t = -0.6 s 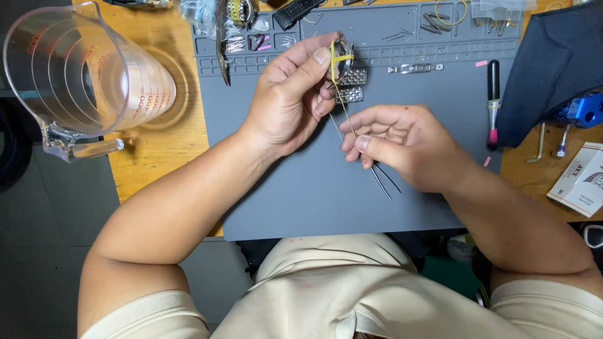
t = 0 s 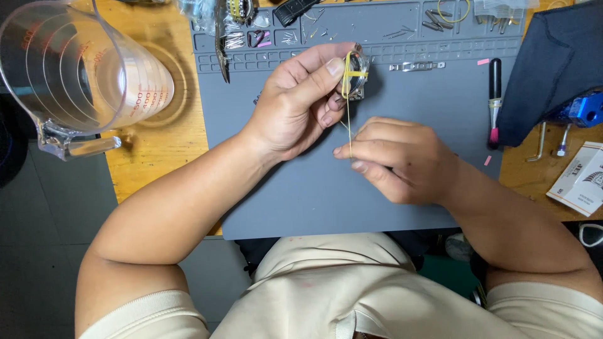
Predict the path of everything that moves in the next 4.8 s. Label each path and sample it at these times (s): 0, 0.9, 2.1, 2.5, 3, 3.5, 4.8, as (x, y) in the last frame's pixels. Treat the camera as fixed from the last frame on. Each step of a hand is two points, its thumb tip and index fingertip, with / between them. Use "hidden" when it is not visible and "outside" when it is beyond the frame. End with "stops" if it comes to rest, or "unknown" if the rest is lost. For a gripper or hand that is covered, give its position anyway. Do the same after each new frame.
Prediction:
metal watch case wrapped in yellow bands: (354, 74) (360, 93) (374, 119) (366, 103) (356, 78) (365, 93) (356, 81)
thin yellow rubber band: (348, 122) (365, 112) (384, 107) (382, 106) (355, 106) (360, 114) (357, 108)
left hand: (339, 67)/(355, 51) (348, 84)/(371, 68) (372, 119)/(384, 106) (364, 107)/(372, 93) (343, 75)/(348, 60) (348, 83)/(360, 69) (341, 73)/(357, 57)
right hand: (352, 164)/(338, 155) (388, 110)/(384, 125) (401, 110)/(386, 115) (394, 125)/(373, 107) (373, 127)/(358, 110) (362, 123)/(370, 113) (363, 140)/(362, 133)

